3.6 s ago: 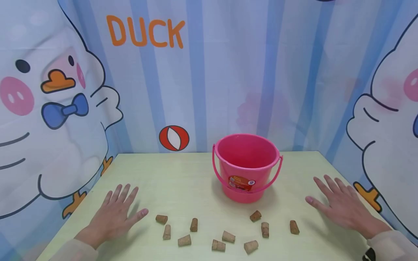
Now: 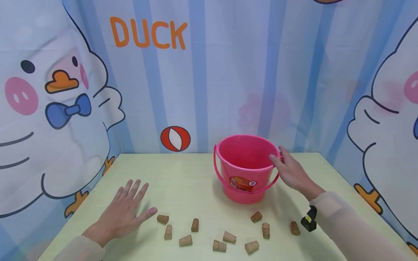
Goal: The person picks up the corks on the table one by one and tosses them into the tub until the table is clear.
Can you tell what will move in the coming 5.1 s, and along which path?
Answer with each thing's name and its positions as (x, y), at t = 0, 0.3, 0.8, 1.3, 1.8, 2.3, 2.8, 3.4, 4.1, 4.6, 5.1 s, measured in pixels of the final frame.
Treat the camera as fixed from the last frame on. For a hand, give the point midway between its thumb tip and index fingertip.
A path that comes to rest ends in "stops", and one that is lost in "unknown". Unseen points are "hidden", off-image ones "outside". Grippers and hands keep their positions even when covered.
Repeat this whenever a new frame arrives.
pink plastic bucket: (247, 169) (247, 169) (247, 169) (244, 170) (240, 171) (235, 173) (230, 175) (227, 176) (223, 177) stops
right hand: (269, 149) (268, 150) (265, 151) (262, 152) (259, 152) (254, 152) (250, 151) (248, 151) (245, 152) stops

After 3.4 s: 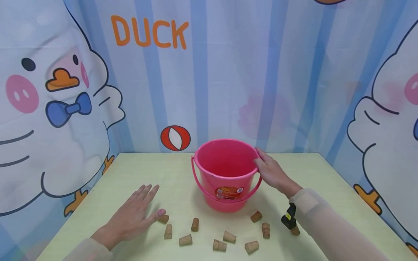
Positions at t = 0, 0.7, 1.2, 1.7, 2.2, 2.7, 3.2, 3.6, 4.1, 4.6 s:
left hand: (165, 192) (168, 193) (170, 198) (168, 205) (168, 206) (168, 208) (168, 210) (167, 213) stops

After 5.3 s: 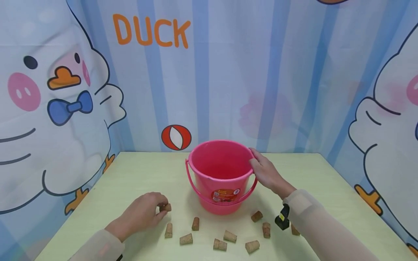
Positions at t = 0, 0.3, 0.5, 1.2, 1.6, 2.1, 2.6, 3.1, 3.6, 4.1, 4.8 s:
brown cork: (165, 207) (168, 200) (170, 196) (173, 178) (177, 169) (184, 162) (194, 160) (203, 160) (210, 163) (216, 165) hidden
left hand: (171, 205) (174, 199) (176, 196) (178, 178) (182, 170) (188, 165) (197, 162) (206, 163) (209, 167) (212, 168) (213, 163)

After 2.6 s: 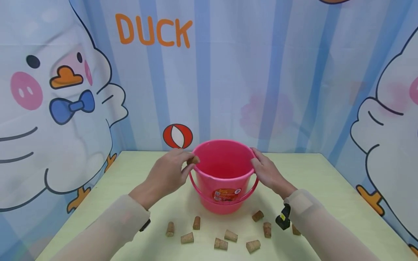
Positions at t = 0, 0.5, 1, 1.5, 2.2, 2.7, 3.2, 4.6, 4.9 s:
brown cork: (194, 160) (204, 161) (211, 164) (216, 166) hidden hidden hidden hidden hidden
left hand: (197, 163) (206, 164) (210, 167) (213, 169) (213, 164) (209, 162) (198, 160) (184, 173) (184, 178)

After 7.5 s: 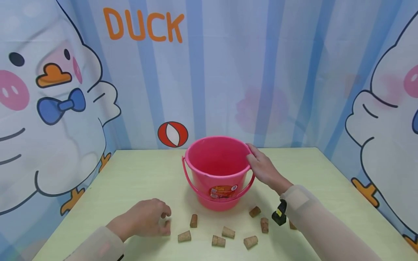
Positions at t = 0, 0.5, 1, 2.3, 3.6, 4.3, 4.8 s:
light tan cork: (167, 228) (167, 228) (168, 227) (172, 212) (183, 191) (189, 179) (197, 174)
left hand: (171, 218) (171, 222) (171, 223) (177, 209) (186, 187) (192, 178) (200, 172)

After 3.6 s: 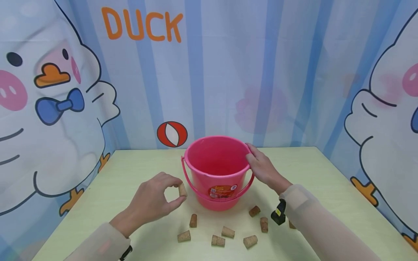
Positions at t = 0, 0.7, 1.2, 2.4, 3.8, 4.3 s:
light tan cork: (182, 191) (188, 179) (196, 174) (207, 163) hidden hidden
left hand: (186, 187) (192, 177) (199, 172) (206, 164) (209, 162) (205, 165)

